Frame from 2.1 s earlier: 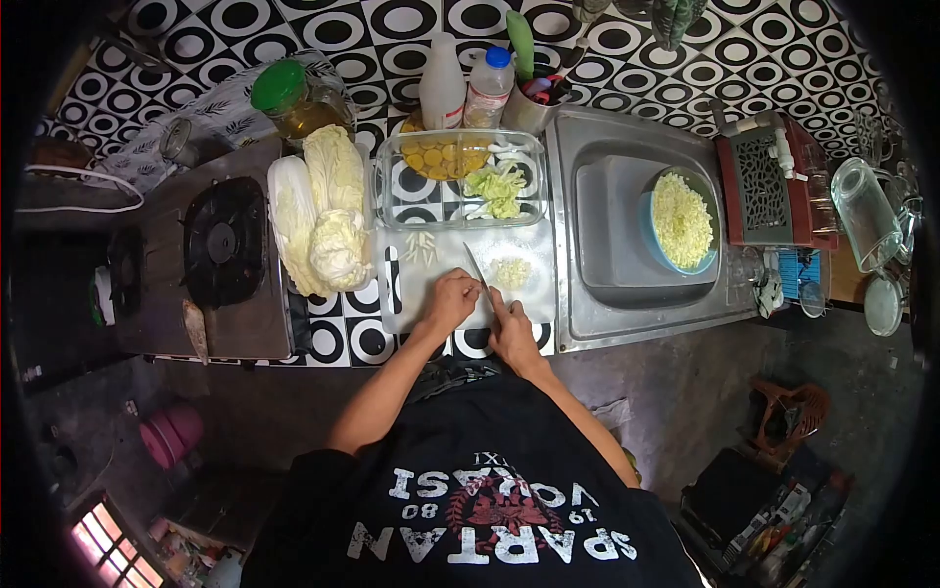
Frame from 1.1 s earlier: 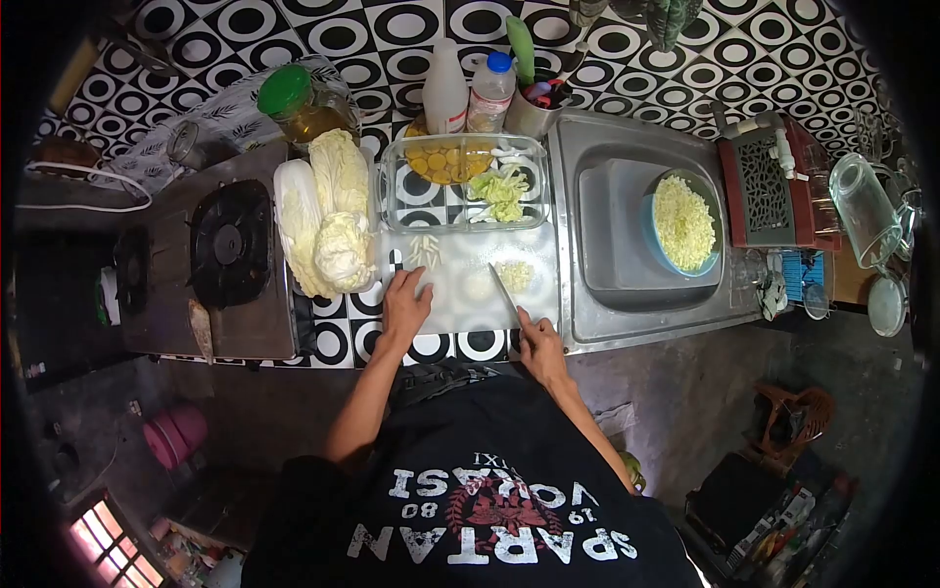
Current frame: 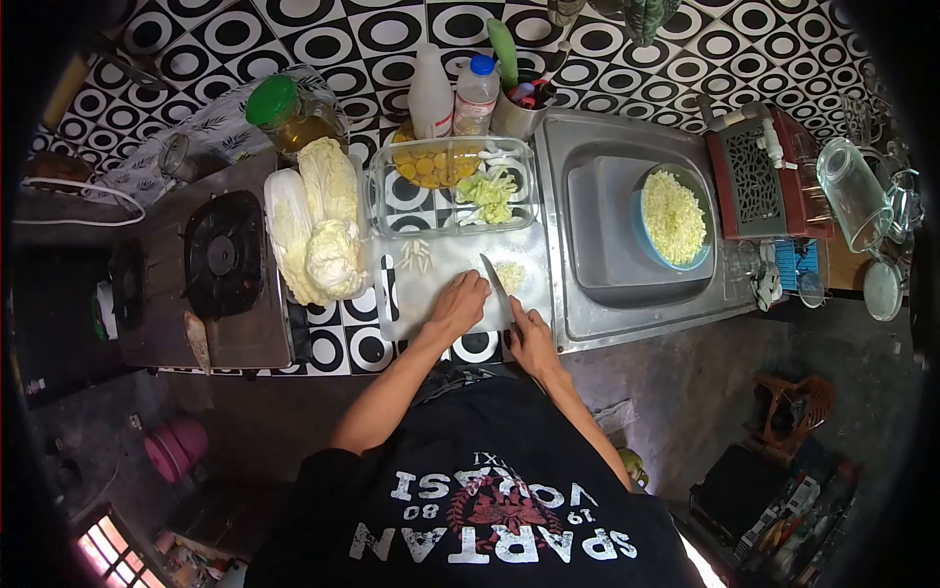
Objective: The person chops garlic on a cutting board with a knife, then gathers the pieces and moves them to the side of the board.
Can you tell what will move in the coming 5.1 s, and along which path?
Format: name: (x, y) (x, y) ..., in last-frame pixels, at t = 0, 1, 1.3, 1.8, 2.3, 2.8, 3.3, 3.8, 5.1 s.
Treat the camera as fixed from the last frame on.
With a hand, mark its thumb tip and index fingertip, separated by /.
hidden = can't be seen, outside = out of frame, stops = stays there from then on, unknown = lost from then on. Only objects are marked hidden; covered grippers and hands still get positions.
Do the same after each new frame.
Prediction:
kitchen knife with light blue handle: (499, 290) (493, 290) (485, 278) (487, 285) (488, 291) (486, 290) (484, 287) (484, 284) (493, 311)
left hand: (487, 293)/(483, 291) (484, 293)/(481, 290) (482, 294)/(482, 290) (476, 294)/(476, 291) (476, 295)/(475, 291) (477, 295)/(476, 290) (477, 297)/(475, 291) (476, 296)/(476, 291) (421, 279)/(420, 267)
right hand: (516, 331)/(513, 297) (508, 340)/(505, 298) (503, 326)/(496, 282) (500, 334)/(496, 291) (501, 341)/(497, 297) (500, 337)/(495, 293) (497, 334)/(492, 289) (496, 332)/(491, 285) (514, 353)/(504, 319)

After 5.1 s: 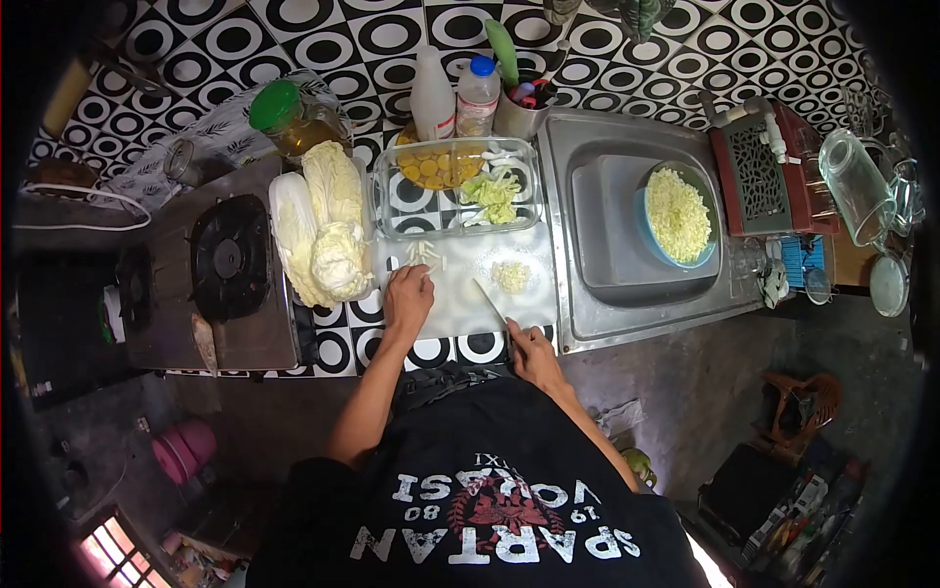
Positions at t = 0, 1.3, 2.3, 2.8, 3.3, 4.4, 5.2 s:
kitchen knife with light blue handle: (498, 312) (502, 295) (494, 292) (488, 281) (486, 280) (494, 294) (514, 302)
left hand: (426, 280)/(425, 268) (484, 294)/(483, 291) (480, 299)/(481, 291) (480, 301)/(480, 297) (481, 302)/(481, 297) (476, 304)/(480, 295) (437, 281)/(433, 277)
right hand: (519, 353)/(509, 319) (516, 335)/(511, 300) (511, 339)/(504, 295) (503, 328)/(496, 283) (501, 325)/(494, 282) (509, 334)/(503, 300) (526, 333)/(523, 310)

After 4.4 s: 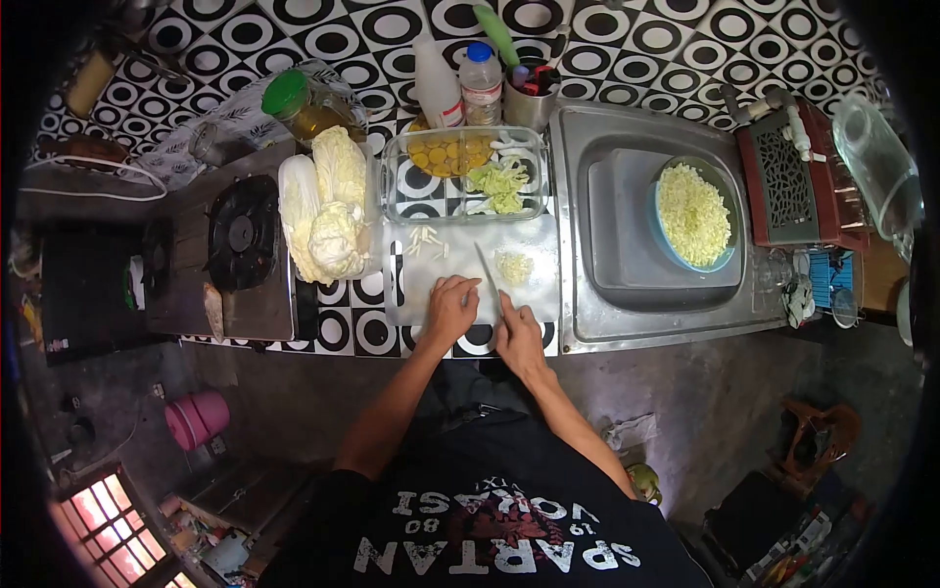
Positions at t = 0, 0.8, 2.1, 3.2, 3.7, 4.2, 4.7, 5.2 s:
kitchen knife with light blue handle: (492, 284) (512, 294) (497, 302) (477, 389) (509, 350) (510, 312) (498, 314) (507, 312)
left hand: (475, 293)/(479, 285) (438, 268)/(435, 264) (436, 276)/(433, 271) (455, 377)/(462, 363) (445, 298)/(445, 293) (468, 276)/(470, 265) (434, 283)/(433, 274) (485, 290)/(487, 289)
right hand: (505, 327)/(501, 291) (521, 327)/(522, 303) (509, 320)/(506, 287) (476, 405)/(469, 368) (528, 396)/(538, 383) (525, 357)/(525, 359) (508, 356)/(509, 362) (513, 352)/(511, 362)

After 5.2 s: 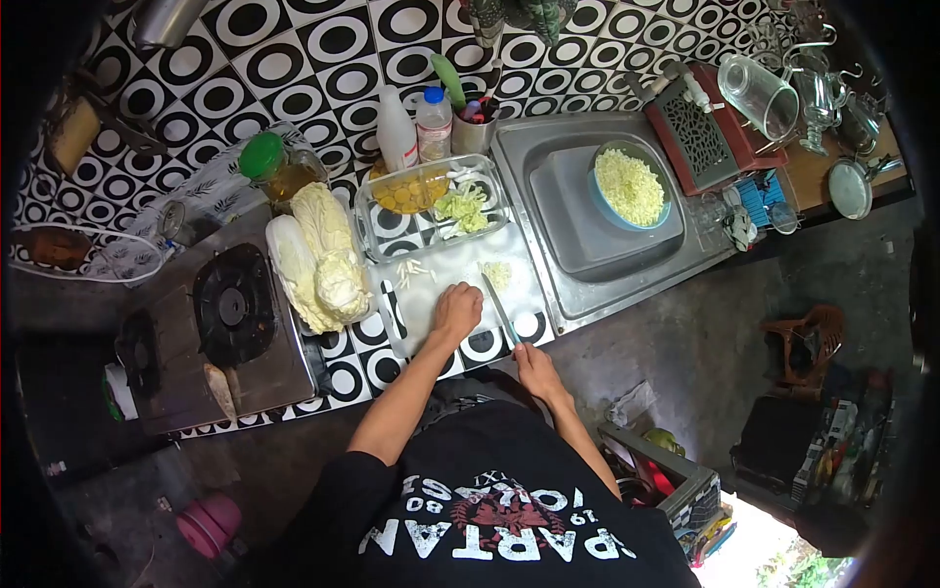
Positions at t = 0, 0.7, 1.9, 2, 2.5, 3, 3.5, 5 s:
kitchen knife with light blue handle: (502, 313) (495, 307) (486, 302) (483, 301) (480, 298) (485, 291) (494, 286) (477, 293)
left hand: (477, 301)/(477, 300) (478, 303)/(478, 301) (474, 302)/(476, 301) (474, 302)/(475, 302) (472, 304)/(473, 302) (447, 297)/(446, 292) (437, 280)/(431, 279) (473, 301)/(473, 300)
right hand: (519, 344)/(518, 356) (509, 337)/(510, 349) (497, 335)/(502, 347) (493, 335)/(499, 347) (491, 330)/(496, 345) (499, 326)/(506, 335) (504, 315)/(508, 325) (491, 320)/(500, 332)

